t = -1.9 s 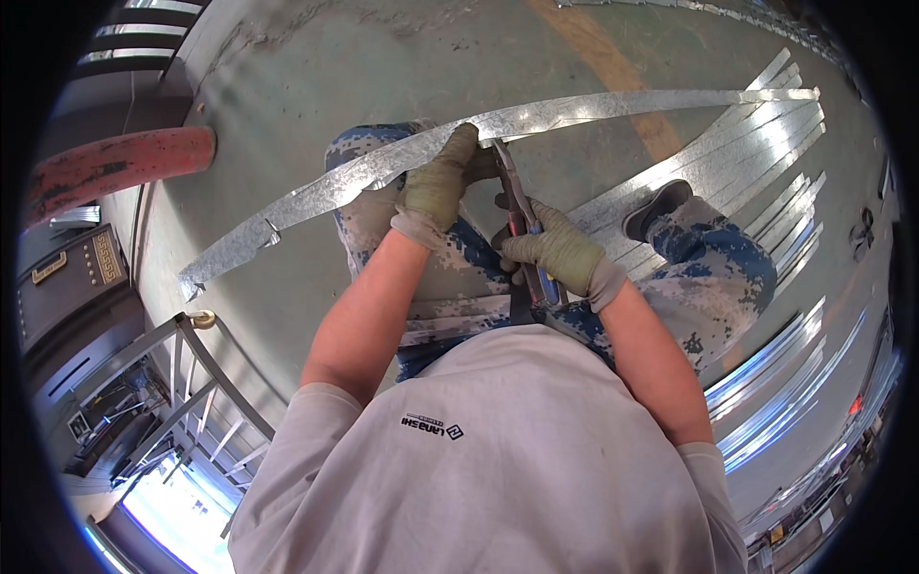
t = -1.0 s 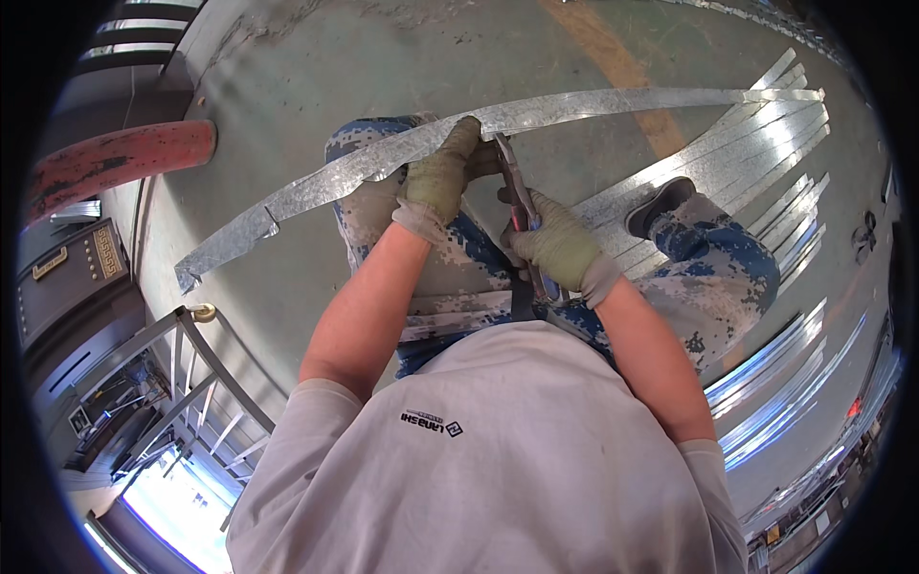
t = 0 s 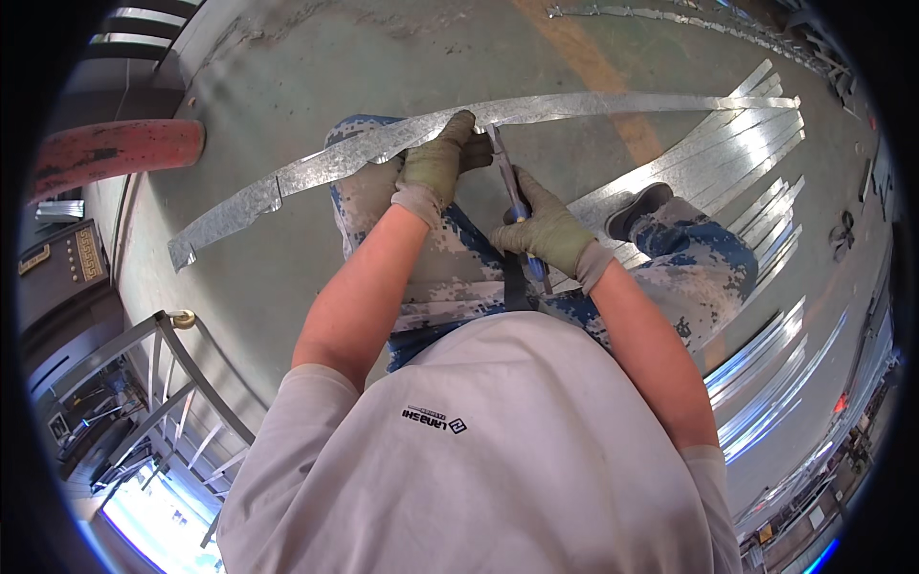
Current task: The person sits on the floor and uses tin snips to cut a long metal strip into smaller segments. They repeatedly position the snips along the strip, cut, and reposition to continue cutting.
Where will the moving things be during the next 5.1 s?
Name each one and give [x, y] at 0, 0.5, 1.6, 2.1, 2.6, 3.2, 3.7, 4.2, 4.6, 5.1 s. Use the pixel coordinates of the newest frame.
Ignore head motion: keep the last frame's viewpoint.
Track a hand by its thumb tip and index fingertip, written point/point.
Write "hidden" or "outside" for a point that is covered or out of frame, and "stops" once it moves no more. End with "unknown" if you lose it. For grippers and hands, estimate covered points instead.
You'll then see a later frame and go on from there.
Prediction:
long galvanized metal strip: [481, 113] [480, 119] [477, 117] [462, 127] [446, 131] [455, 127] [457, 128] [457, 127] [460, 127] [465, 129]
red-handled snips: [517, 198] [513, 196] [554, 197] [582, 141] [559, 131] [524, 197] [505, 205] [504, 204] [507, 205] [512, 204]
left hand: [467, 115]/[481, 129] [472, 119]/[480, 134] [457, 113]/[473, 121] [405, 126]/[442, 138] [438, 166]/[448, 147] [438, 112]/[461, 120] [437, 115]/[458, 119] [440, 118]/[457, 121] [442, 121]/[461, 119] [443, 124]/[462, 115]
right hand: [492, 235]/[506, 170] [507, 227]/[527, 169] [551, 227]/[559, 196] [573, 148]/[557, 118] [546, 141]/[533, 111] [510, 216]/[507, 202] [496, 229]/[494, 211] [492, 226]/[493, 219] [496, 231]/[495, 224] [507, 229]/[493, 218]

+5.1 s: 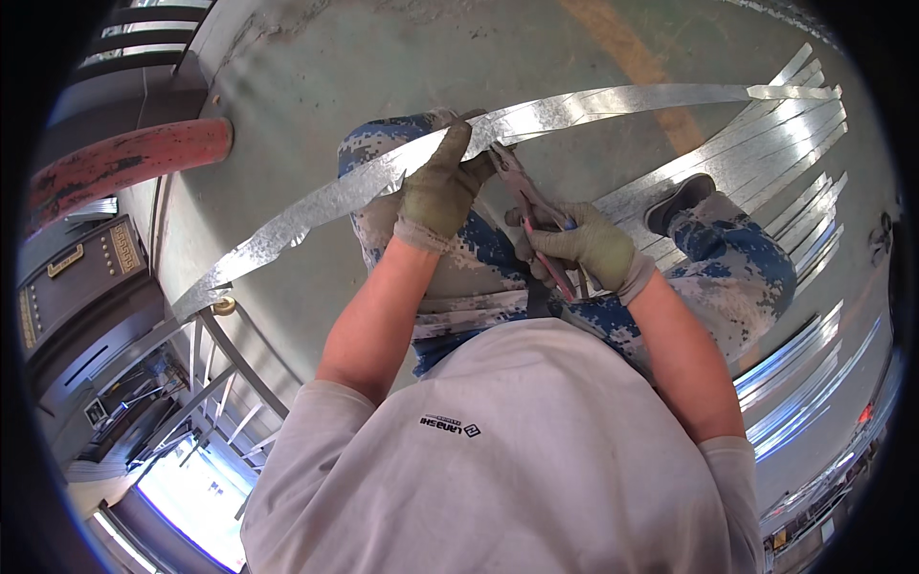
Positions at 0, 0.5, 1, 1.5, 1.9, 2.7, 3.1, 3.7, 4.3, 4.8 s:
long galvanized metal strip: [481, 131] [475, 123] [486, 117] [487, 120] [490, 119] [495, 118] [498, 115] [497, 114] [514, 108] [546, 134]
red-handled snips: [534, 210] [528, 212] [539, 211] [540, 206] [542, 209] [534, 196] [539, 192] [532, 184] [563, 214] [626, 140]
left hand: [457, 128]/[477, 116] [450, 124]/[474, 112] [454, 117]/[474, 110] [458, 120]/[474, 115] [468, 124]/[479, 119] [472, 123]/[485, 120] [475, 118]/[488, 118] [477, 120]/[486, 120] [454, 122]/[464, 117] [418, 162]/[442, 147]
right hand: [528, 238]/[516, 223] [526, 229]/[501, 221] [526, 234]/[520, 218] [522, 231]/[517, 211] [530, 239]/[518, 200] [536, 231]/[542, 182] [533, 225]/[553, 171] [536, 233]/[554, 186] [549, 229]/[552, 211] [618, 144]/[606, 114]

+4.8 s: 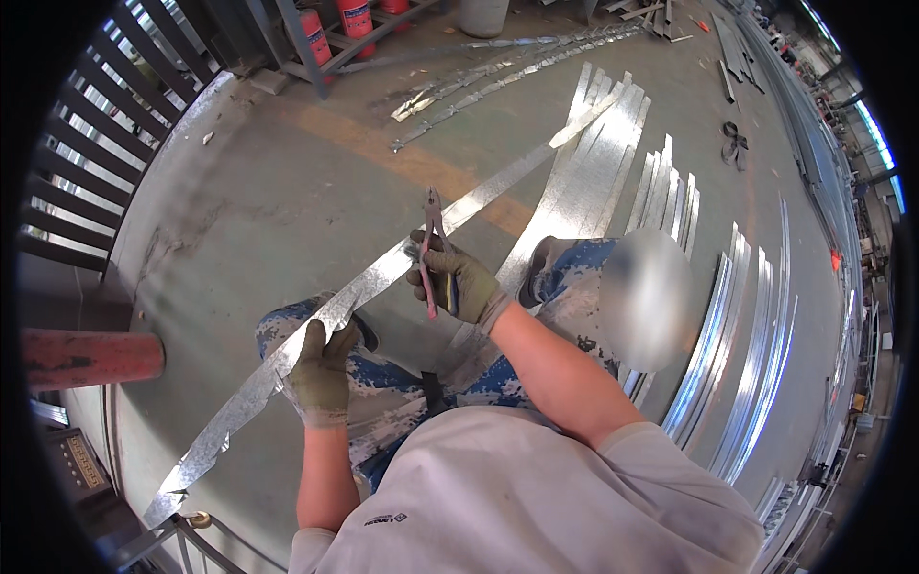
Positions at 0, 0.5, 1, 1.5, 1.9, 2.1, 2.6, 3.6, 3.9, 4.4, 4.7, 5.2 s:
long galvanized metal strip: [381, 274] [357, 270] [336, 287] [338, 284] [339, 285] [338, 287] [338, 287] [341, 288] [346, 287] stops
red-handled snips: [435, 250] [415, 242] [398, 257] [407, 308] [405, 327] [404, 325] [402, 324] [404, 324] [406, 326] [396, 331] [394, 328] [405, 324]
left hand: [307, 327]/[320, 313] [293, 340]/[302, 289] [332, 290]/[332, 267] [312, 281]/[333, 267] [314, 281]/[335, 268] [313, 281]/[333, 268] [314, 282]/[333, 269] [321, 286]/[337, 273] [328, 285]/[348, 272] stops
right hand: [429, 255]/[417, 239] [411, 248]/[394, 235] [393, 264]/[379, 249] [397, 321]/[392, 308] [400, 346]/[399, 332] [400, 346]/[396, 329] [398, 346]/[395, 332] [396, 342]/[398, 341] [401, 345]/[399, 342] [391, 341]/[381, 344] [391, 341]/[382, 345] [401, 343]/[401, 343]

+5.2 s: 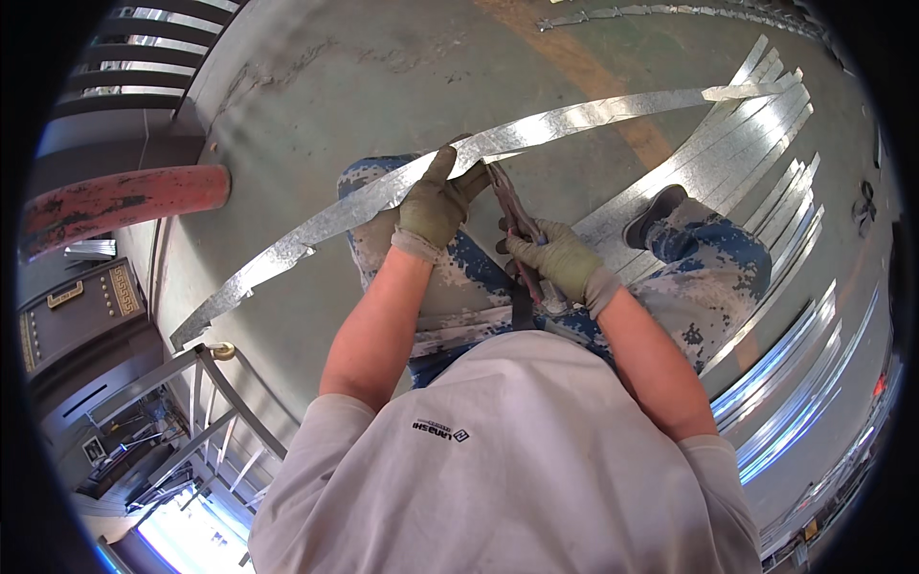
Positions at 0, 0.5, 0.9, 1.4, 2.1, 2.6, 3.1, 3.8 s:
left hand: [442, 152]/[466, 142] [443, 151]/[465, 142] [443, 151]/[465, 142] [447, 154]/[466, 148] [456, 147]/[469, 143] [445, 147]/[460, 142] [442, 149]/[460, 144] [383, 161]/[407, 144]
right hand: [507, 245]/[505, 242] [505, 237]/[505, 237] [504, 234]/[504, 232] [504, 248]/[500, 225] [518, 236]/[532, 206] [505, 239]/[514, 215] [520, 233]/[533, 209] [512, 236]/[509, 221]

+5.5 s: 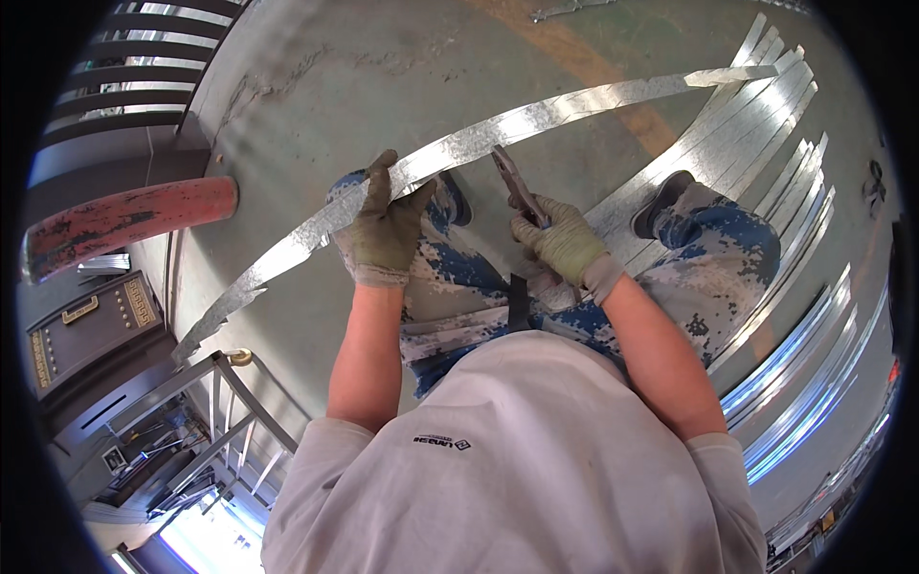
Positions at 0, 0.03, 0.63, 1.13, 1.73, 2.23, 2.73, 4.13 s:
red-handled snips: [528, 207] [528, 207] [529, 208] [527, 213] [491, 245] [490, 241] [497, 231] [502, 213]
left hand: [374, 174]/[390, 158] [373, 174]/[389, 157] [373, 175]/[387, 160] [371, 182]/[393, 155] [429, 161]/[474, 167] [428, 159]/[465, 157] [436, 158]/[462, 155] [454, 149]/[480, 154]
right hand: [512, 223]/[509, 209] [513, 223]/[510, 210] [520, 217]/[504, 216] [522, 217]/[496, 213] [489, 251]/[467, 251] [485, 252]/[471, 254] [486, 247]/[484, 248] [496, 245]/[507, 210]

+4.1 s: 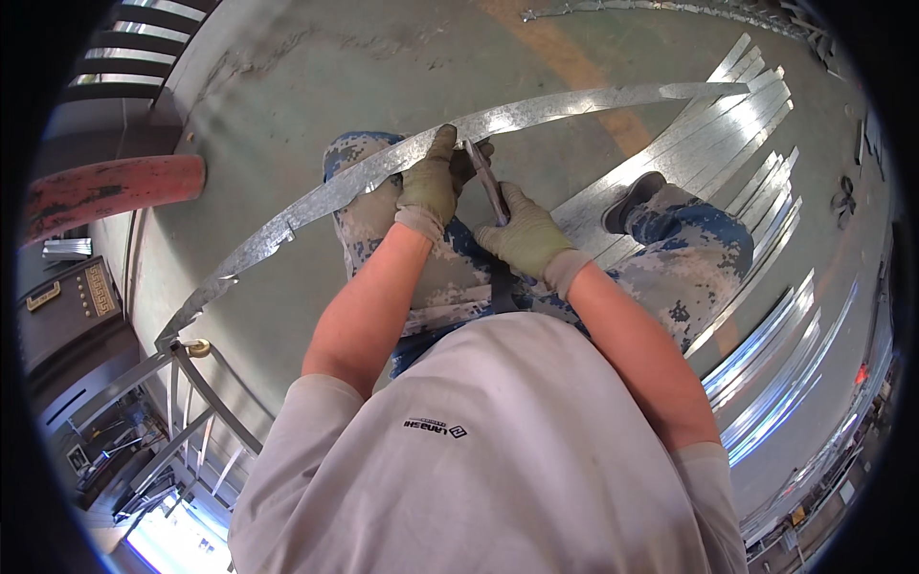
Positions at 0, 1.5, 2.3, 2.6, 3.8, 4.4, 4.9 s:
long galvanized metal strip: [462, 129] [457, 126] [414, 155] [400, 159] [433, 138] stops
red-handled snips: [494, 195] [515, 192] [546, 136] [525, 134] [500, 203] stops
left hand: [449, 129]/[473, 137] [438, 125]/[453, 130] [400, 172]/[430, 154] [441, 150]/[441, 126] [417, 132]/[429, 119] stops
right hand: [487, 226]/[497, 193] [514, 226]/[523, 199] [538, 130]/[519, 115] [518, 131]/[497, 117] [489, 221]/[486, 204] stops

